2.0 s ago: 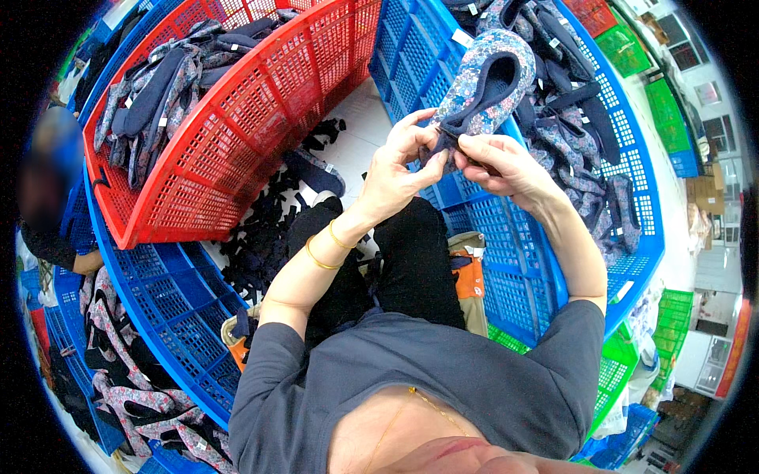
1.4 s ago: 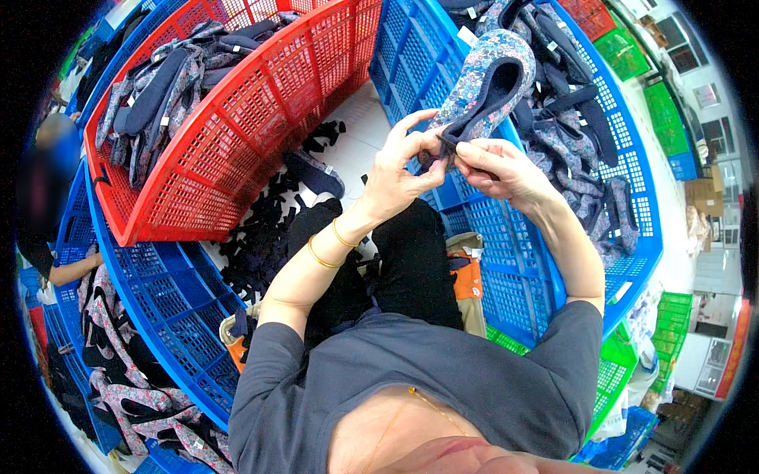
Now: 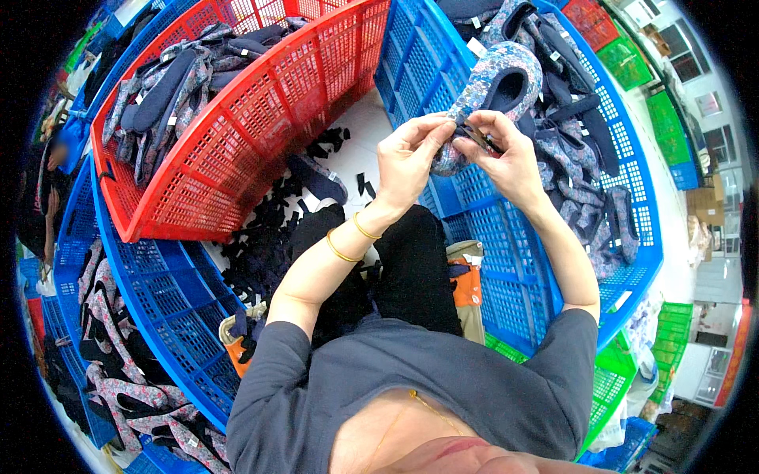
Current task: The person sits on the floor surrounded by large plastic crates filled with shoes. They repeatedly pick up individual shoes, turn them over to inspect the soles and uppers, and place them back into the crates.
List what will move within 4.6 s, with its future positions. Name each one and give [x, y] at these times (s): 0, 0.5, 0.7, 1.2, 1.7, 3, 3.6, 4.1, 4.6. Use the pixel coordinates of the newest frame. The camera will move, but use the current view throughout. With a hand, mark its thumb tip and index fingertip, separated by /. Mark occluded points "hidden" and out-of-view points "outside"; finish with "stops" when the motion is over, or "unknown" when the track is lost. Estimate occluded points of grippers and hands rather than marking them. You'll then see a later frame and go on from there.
floral slipper with navy sole: [491, 100] [484, 104] [490, 97] [492, 98] [492, 101] [418, 146] [404, 159] [411, 163] hidden
small black thread snips: [480, 139] [491, 131] [488, 129] [468, 129] [554, 103] [492, 114] [490, 117] [504, 100] hidden
left hand: [447, 132]/[449, 121] [440, 127]/[437, 125] [442, 123]/[447, 126] [437, 123]/[443, 124] [444, 150]/[446, 140] [368, 122]/[437, 118] [395, 140]/[423, 142] [403, 143]/[424, 153] [436, 95]/[443, 101]
right hand: [460, 144]/[470, 124] [470, 134]/[478, 121] [466, 134]/[476, 121] [471, 145]/[481, 123] [535, 88]/[542, 85] [459, 122]/[463, 121] [470, 116]/[471, 100] [509, 98]/[500, 98] [538, 121]/[544, 115]

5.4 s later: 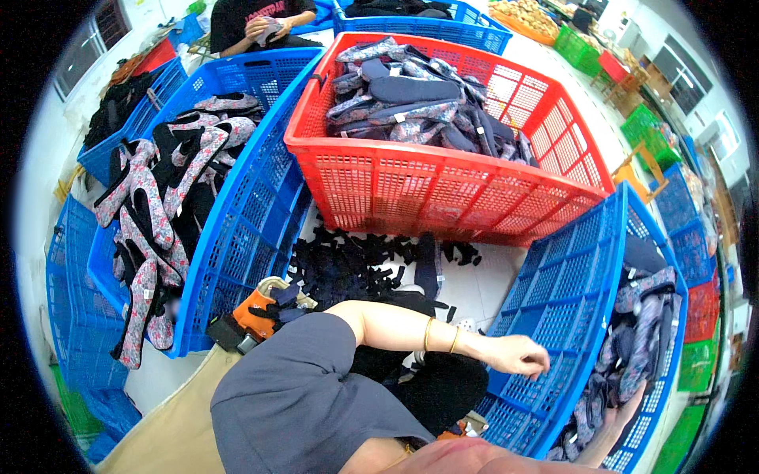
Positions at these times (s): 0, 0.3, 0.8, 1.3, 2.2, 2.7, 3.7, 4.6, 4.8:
floral slipper with navy sole: [642, 346] [597, 336] [600, 348] [625, 359] [615, 367] [609, 369] [607, 373] [608, 367] [610, 367]
small black thread snips: hidden hidden [589, 375] [591, 384] [597, 382] [598, 376] [604, 381] [587, 375] [587, 376]
left hand: [538, 371]/[545, 370] [545, 376]/[573, 332] [551, 350]/[569, 312] [582, 351]/[595, 349] [567, 370]/[596, 351] [579, 358]/[581, 351] [576, 360]/[576, 357] stops
right hand: [638, 378]/[630, 370] [585, 370]/[579, 364] [572, 362]/[569, 366] [587, 366]/[583, 369] [590, 374]/[602, 362] [586, 369]/[594, 362] [593, 375]/[608, 367] [576, 377]/[596, 373] [576, 378]/[594, 374]

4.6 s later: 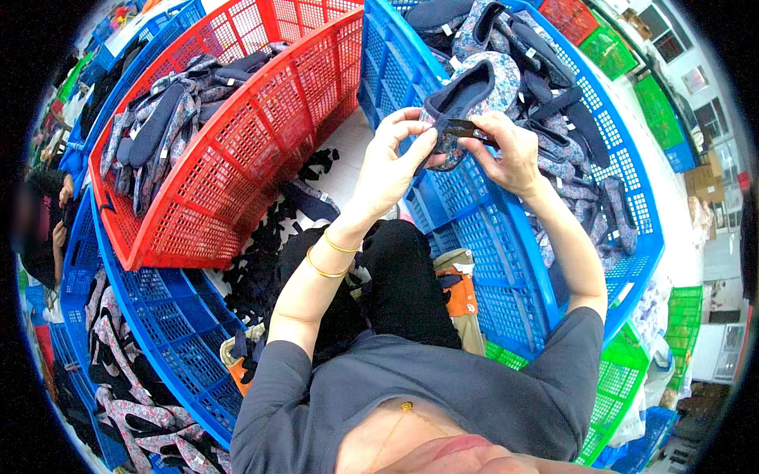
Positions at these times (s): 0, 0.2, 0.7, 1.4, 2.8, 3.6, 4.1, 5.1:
floral slipper with navy sole: [467, 104] [469, 102] [472, 103] [469, 105] [403, 125] [408, 153] [197, 70] hidden
small black thread snips: [470, 130] [471, 131] [469, 131] [464, 133] hidden [473, 117] stops
left hand: [433, 135]/[436, 135] [430, 134]/[436, 133] [431, 135]/[440, 136] [438, 139]/[442, 140] [420, 150]/[404, 111] [401, 164]/[405, 124] [306, 81]/[312, 62] [429, 134]/[404, 115]
right hand: [464, 143]/[474, 121] [464, 144]/[473, 123] [463, 142]/[472, 123] [468, 148]/[476, 126] [441, 134]/[434, 121] [464, 119]/[472, 108] [533, 140]/[545, 134] [455, 117]/[460, 100]

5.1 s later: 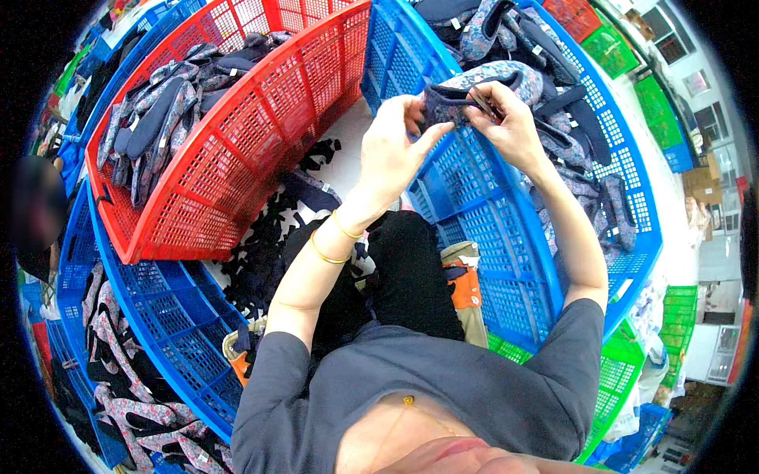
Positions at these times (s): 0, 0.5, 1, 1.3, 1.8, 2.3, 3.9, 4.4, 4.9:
floral slipper with navy sole: [480, 92] [481, 96] [479, 100] [481, 98] [480, 100] [481, 102] [430, 109] [429, 89] [429, 88]
small black thread snips: [485, 108] [478, 113] [495, 121] [462, 129] [459, 125] [494, 117] [495, 98] [485, 102] [481, 117]
left hand: [443, 128]/[419, 108] [438, 124]/[423, 117] [431, 126]/[432, 124] [432, 125]/[435, 122] [449, 136]/[449, 132] [439, 132]/[445, 130] [428, 138]/[418, 111] [412, 139]/[403, 104] [404, 138]/[398, 101]
right hand: [468, 112]/[473, 96] [471, 120]/[472, 98] [483, 132]/[491, 104] [465, 142]/[471, 117] [462, 138]/[470, 115] [478, 124]/[493, 108] [482, 103]/[491, 86] [473, 107]/[488, 92] [469, 119]/[479, 111]

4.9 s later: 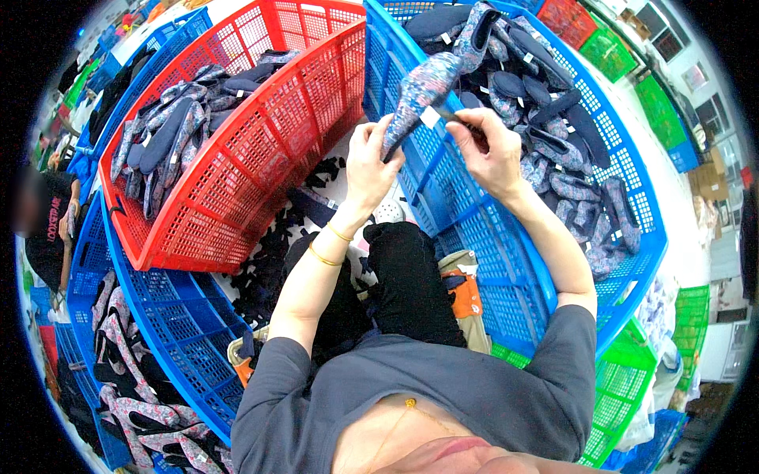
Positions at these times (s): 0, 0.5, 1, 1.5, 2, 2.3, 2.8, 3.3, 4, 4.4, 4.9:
floral slipper with navy sole: [416, 102] [396, 126] [412, 138] [415, 142] [428, 144] [422, 138] [430, 158] [418, 147] [207, 83] [164, 141] [164, 141]
floral slipper with navy sole: hidden hidden hidden hidden hidden hidden hidden hidden hidden [537, 166] [424, 78]
small black thread snips: [463, 124] [466, 117] [475, 114] [473, 109] [485, 83] [535, 78] hidden hidden hidden hidden hidden
left hand: [396, 151]/[388, 115] [389, 144]/[407, 139] [398, 157]/[420, 157] [401, 161]/[425, 162] [416, 174]/[413, 145] [412, 163]/[412, 139] [415, 179]/[416, 165] [405, 169]/[405, 154] [281, 63]/[263, 66] [423, 164]/[425, 151] [375, 130]/[375, 105]
right hand: [451, 128]/[460, 119] [452, 121]/[461, 109] [463, 118]/[472, 105] [467, 114]/[474, 103] [454, 90]/[463, 70] [501, 78]/[503, 85] [468, 91]/[472, 87] [458, 108]/[464, 93] [547, 123]/[546, 137] [538, 165]/[536, 169] [471, 143]/[474, 113]

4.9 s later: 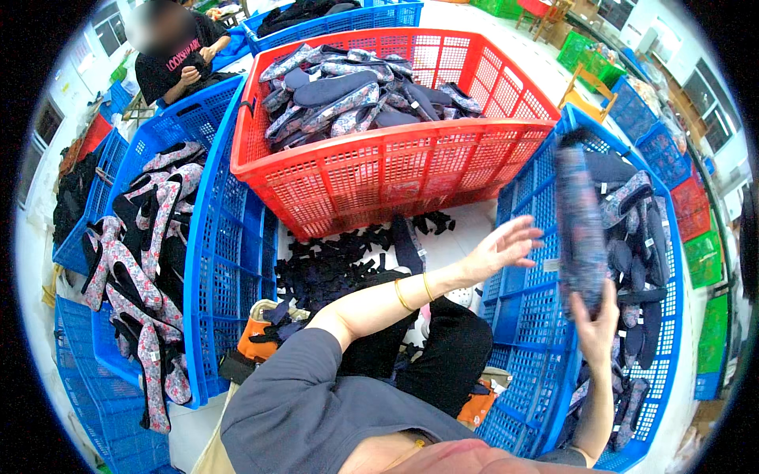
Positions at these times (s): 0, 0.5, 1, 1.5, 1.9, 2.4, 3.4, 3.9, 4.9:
floral slipper with navy sole: [581, 225] [502, 239] [505, 269] [487, 318] [447, 329] [431, 341] [434, 338] [437, 342] [432, 337]
small black thread snips: hidden [569, 269] [564, 291] [521, 301] [481, 300] [475, 318] [474, 317] [469, 323] [481, 318]
left hand: [526, 244]/[533, 219] [518, 244]/[525, 222] [500, 276]/[519, 270] [482, 320]/[506, 309] [421, 337]/[454, 312] [445, 332]/[455, 320] [453, 309]/[437, 300] [460, 314]/[444, 298] [439, 326]/[448, 320]
right hand: [579, 299]/[596, 278] [553, 278]/[571, 258] [552, 296]/[557, 285] [502, 332]/[496, 294] [466, 328]/[468, 315] [454, 339]/[462, 316] [466, 328]/[466, 313] [457, 330]/[463, 319] [473, 334]/[479, 321]

